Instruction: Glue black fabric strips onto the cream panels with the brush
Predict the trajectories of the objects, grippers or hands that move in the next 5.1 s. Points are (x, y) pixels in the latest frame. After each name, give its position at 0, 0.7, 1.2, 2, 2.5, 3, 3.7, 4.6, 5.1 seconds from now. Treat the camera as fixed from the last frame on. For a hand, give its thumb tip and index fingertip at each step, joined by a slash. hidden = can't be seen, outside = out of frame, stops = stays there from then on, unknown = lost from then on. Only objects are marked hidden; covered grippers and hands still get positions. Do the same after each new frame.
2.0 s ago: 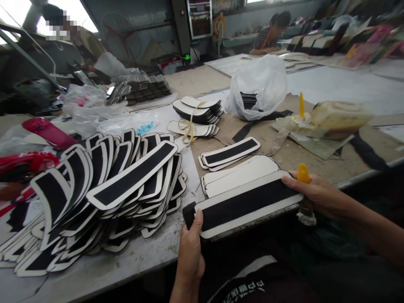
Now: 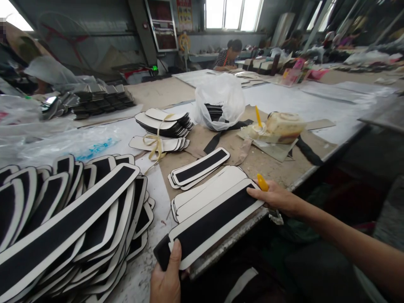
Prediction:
yellow-handled glue brush: (268, 195) (264, 192) (261, 190) (270, 133) (265, 137) (277, 143) (210, 209) (239, 189) (249, 192)
cream panel with black strip: (216, 221) (216, 219) (215, 217) (199, 168) stops
bunch of black fabric strips: (163, 255) (163, 251) (160, 248) hidden hidden (163, 226) (168, 241) stops
right hand: (247, 191)/(252, 197) (245, 187)/(249, 196) (243, 182)/(251, 191) (261, 124)/(262, 135) (262, 139)/(259, 140) (274, 143)/(272, 144) (207, 201)/(208, 205) (236, 187)/(235, 188) (248, 192)/(239, 188)

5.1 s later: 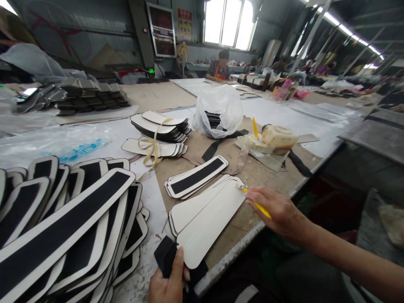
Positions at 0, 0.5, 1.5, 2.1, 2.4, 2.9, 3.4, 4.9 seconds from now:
yellow-handled glue brush: (254, 203) (255, 211) (230, 268) (245, 264) (255, 258) (206, 211) (191, 213) (243, 183)
bunch of black fabric strips: (167, 255) (162, 255) (180, 294) (197, 295) (216, 279) (162, 268) (164, 253) (166, 248)
black fabric strip: hidden hidden hidden (211, 260) (234, 242) (213, 228) (204, 222) (214, 212)
left hand: (184, 246)/(185, 280) (182, 245)/(180, 277) (201, 283)/(202, 265) (213, 276)/(224, 283) (237, 277)/(246, 293) (178, 247)/(182, 262) (179, 237)/(181, 249) (182, 234)/(177, 251)
right hand: (252, 203)/(243, 199) (250, 211)/(242, 204) (215, 281)/(213, 289) (218, 264)/(224, 260) (235, 233)/(238, 235) (199, 224)/(212, 225) (187, 223)/(195, 224) (237, 192)/(241, 194)

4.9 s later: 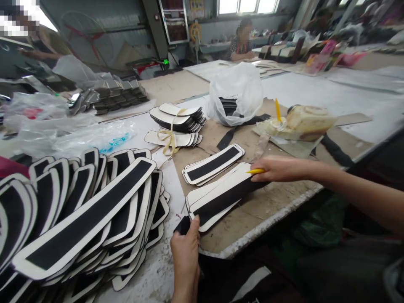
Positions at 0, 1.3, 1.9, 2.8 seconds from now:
yellow-handled glue brush: (258, 172) (251, 168) (256, 162) (286, 178)
cream panel: (224, 196) (224, 196) (224, 196) (239, 206)
bunch of black fabric strips: (184, 226) hidden (183, 225) (177, 243)
black fabric strip: (227, 199) (221, 201) (223, 197) (239, 205)
right hand: (252, 181)/(256, 182) (245, 173)/(249, 173) (249, 166)/(257, 166) (264, 175)/(278, 181)

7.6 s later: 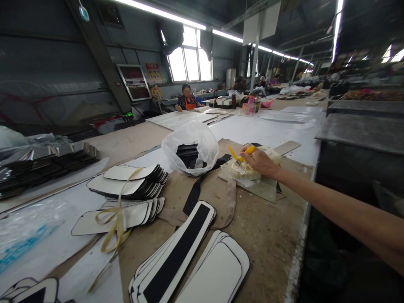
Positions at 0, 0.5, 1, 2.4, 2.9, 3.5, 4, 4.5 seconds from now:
yellow-handled glue brush: (244, 156) (241, 162) (272, 167) (248, 286) outside outside hidden hidden
right hand: (240, 152)/(241, 153) (238, 165)/(237, 166) (266, 164)/(265, 167) (243, 290)/(241, 281) outside outside unknown

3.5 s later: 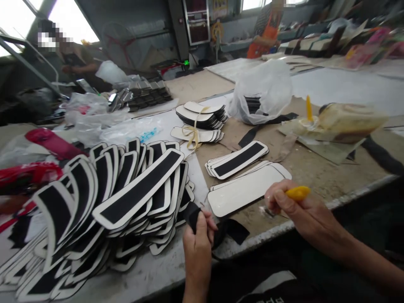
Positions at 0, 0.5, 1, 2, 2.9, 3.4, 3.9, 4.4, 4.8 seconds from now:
yellow-handled glue brush: (287, 199) (263, 229) (273, 225) (266, 186) (222, 190) (221, 191) (222, 191) (279, 166) (281, 169)
bunch of black fabric strips: (194, 217) (231, 241) (242, 252) (198, 229) (203, 209) stops
black fabric strip: hidden hidden (244, 220) (266, 205) (242, 200) (244, 199) (244, 199) (243, 191) (239, 192)
left hand: (204, 212)/(211, 216) (249, 233)/(257, 258) (261, 237)/(266, 254) (211, 217)/(211, 222) (214, 200)/(212, 208) (215, 199)/(212, 208) (215, 199)/(214, 206) (216, 201)/(211, 208) (217, 200)/(211, 208)
right hand: (274, 196)/(269, 207) (236, 226)/(244, 238) (251, 213)/(256, 218) (256, 195)/(265, 199) (224, 195)/(225, 196) (225, 193)/(224, 194) (226, 196)/(228, 194) (270, 173)/(276, 176) (266, 172)/(271, 172)

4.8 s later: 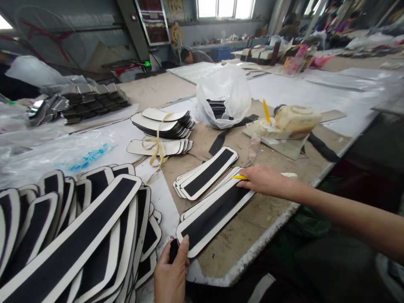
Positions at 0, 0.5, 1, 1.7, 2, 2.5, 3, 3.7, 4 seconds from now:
yellow-handled glue brush: (252, 178) (252, 177) (248, 170) (261, 173) (273, 181) (299, 201) (296, 214) (300, 225) (272, 171)
cream panel: (215, 214) (215, 214) (215, 214) (217, 220) (224, 228) (242, 239) (242, 248) (247, 250) (224, 206)
bunch of black fabric strips: (174, 251) (175, 250) (176, 249) (166, 263) (165, 276) (167, 297) (171, 295) (170, 297) (161, 250)
black fabric strip: (215, 214) (216, 214) (218, 213) (216, 218) (222, 224) (240, 230) (239, 240) (243, 243) (222, 204)
left hand: (189, 235)/(184, 245) (190, 235)/(184, 248) (191, 235)/(185, 244) (184, 247)/(175, 257) (184, 257)/(176, 265) (185, 276)/(184, 272) (186, 272)/(187, 264) (190, 272)/(186, 269) (182, 234)/(177, 245)
right hand: (239, 184)/(244, 182) (238, 184)/(243, 180) (245, 174)/(247, 171) (247, 173)/(256, 184) (251, 183)/(262, 187) (271, 192)/(278, 197) (273, 206)/(276, 210) (278, 204)/(284, 210) (252, 165)/(263, 173)

